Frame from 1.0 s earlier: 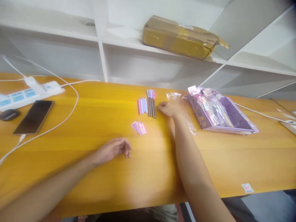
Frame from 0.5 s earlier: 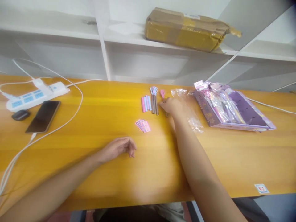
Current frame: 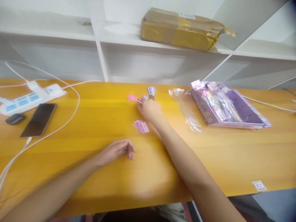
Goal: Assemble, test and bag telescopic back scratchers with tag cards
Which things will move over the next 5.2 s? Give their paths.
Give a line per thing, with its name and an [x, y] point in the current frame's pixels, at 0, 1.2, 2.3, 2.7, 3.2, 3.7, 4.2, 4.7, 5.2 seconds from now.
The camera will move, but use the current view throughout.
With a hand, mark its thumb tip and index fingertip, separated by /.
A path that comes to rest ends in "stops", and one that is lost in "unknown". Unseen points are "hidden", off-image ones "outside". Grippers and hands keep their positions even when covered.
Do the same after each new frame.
telescopic metal back scratcher with pink claw: [139, 102] [163, 126] [158, 128] [156, 128] [157, 131] [155, 129] [151, 121] [155, 125] [152, 126]
pink handle sleeve: hidden [122, 132] [127, 136] [125, 133] [125, 134] [125, 134] [119, 132] [127, 137] [126, 137]
left hand: [128, 140]/[134, 152] [123, 134]/[126, 142] [126, 139]/[133, 131] [124, 136]/[131, 130] [124, 136]/[132, 131] [123, 135]/[130, 131] [123, 133]/[121, 128] [127, 139]/[128, 144] [126, 138]/[129, 143]
right hand: [140, 103]/[142, 103] [168, 117]/[157, 125] [161, 122]/[155, 128] [160, 123]/[153, 129] [158, 127]/[153, 130] [159, 126]/[153, 127] [178, 110]/[172, 120] [180, 109]/[170, 112] [175, 110]/[167, 118]

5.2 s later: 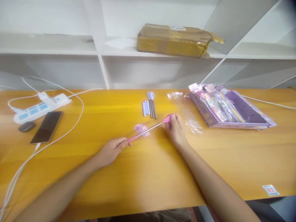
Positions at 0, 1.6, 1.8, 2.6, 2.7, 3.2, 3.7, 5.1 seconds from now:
telescopic metal back scratcher with pink claw: [151, 129] [142, 138] [144, 130] [137, 110] [138, 109] [141, 108] [129, 113] [141, 118]
pink handle sleeve: [128, 141] [123, 145] [123, 139] [103, 116] [106, 116] [112, 112] [110, 116] [108, 125]
left hand: [127, 141]/[130, 147] [125, 144]/[125, 150] [124, 141]/[126, 141] [104, 124]/[100, 126] [109, 122]/[105, 122] [110, 115]/[117, 112] [114, 118]/[114, 121] [125, 124]/[140, 118]
right hand: [172, 114]/[166, 122] [155, 132]/[155, 142] [158, 121]/[158, 132] [165, 112]/[162, 115] [166, 109]/[161, 110] [164, 108]/[160, 110] [149, 117]/[149, 117] [152, 117]/[149, 121]

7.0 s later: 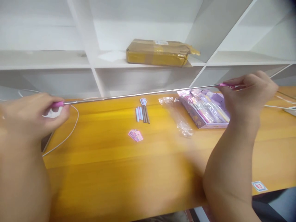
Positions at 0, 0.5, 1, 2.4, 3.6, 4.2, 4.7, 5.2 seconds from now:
telescopic metal back scratcher with pink claw: [143, 94] [139, 85] [140, 89] [158, 90] [133, 117] [127, 120] [125, 123] [125, 123]
pink handle sleeve: hidden hidden [45, 94] [71, 100] [116, 118] [109, 120] [108, 122] [108, 122]
right hand: [218, 84]/[226, 83] [216, 83]/[223, 80] [217, 83]/[225, 80] [225, 79]/[233, 83] [144, 113]/[149, 121] [140, 118]/[147, 126] [141, 122]/[143, 128] [140, 122]/[144, 128]

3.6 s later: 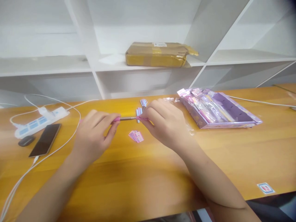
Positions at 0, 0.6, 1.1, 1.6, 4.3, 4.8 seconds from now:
telescopic metal back scratcher with pink claw: [131, 118] [126, 122] [124, 124] [124, 124] [141, 85] [154, 91]
pink handle sleeve: [115, 120] [108, 121] [107, 123] [107, 124] hidden [55, 104]
left hand: [115, 123]/[119, 118] [109, 125]/[112, 123] [108, 126]/[110, 126] [108, 127]/[109, 126] unknown
right hand: [141, 114]/[147, 122] [139, 119]/[145, 127] [139, 123]/[142, 129] [138, 123]/[142, 129] [236, 77]/[226, 71] [239, 84]/[230, 77]

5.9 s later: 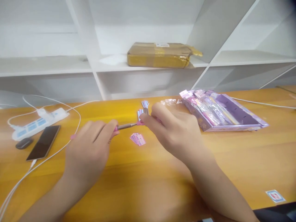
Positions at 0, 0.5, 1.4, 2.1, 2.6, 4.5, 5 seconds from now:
telescopic metal back scratcher with pink claw: [130, 125] [133, 127] [131, 132] [126, 118] [141, 94] [170, 84] [174, 85]
pink handle sleeve: [114, 129] [100, 130] [109, 131] [99, 120] [57, 104] [57, 102] [62, 103]
left hand: [112, 130]/[117, 126] [104, 133]/[120, 125] [110, 135]/[117, 127] [96, 122]/[97, 119] [62, 104]/[60, 105] [63, 103]/[65, 101] [65, 103]/[68, 99]
right hand: [151, 122]/[146, 122] [147, 130]/[151, 128] [146, 134]/[149, 130] [158, 115]/[153, 116] [219, 86]/[213, 82] unknown

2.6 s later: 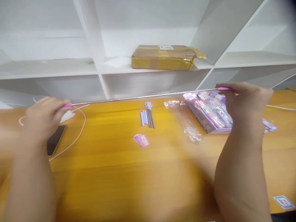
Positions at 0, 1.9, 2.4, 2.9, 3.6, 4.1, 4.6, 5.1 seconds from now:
telescopic metal back scratcher with pink claw: [146, 97] [174, 88] [178, 88] [157, 90] [131, 124] [131, 128] [133, 124] [133, 120]
pink handle sleeve: [66, 105] [67, 104] [72, 104] [62, 106] [110, 128] [97, 128] [101, 124] [105, 120]
left hand: [71, 105]/[69, 106] [73, 104]/[74, 103] [75, 105]/[77, 101] [68, 107]/[68, 101] [115, 129]/[117, 124] [116, 132]/[122, 125] [119, 129]/[136, 123] [120, 121]/[130, 118]

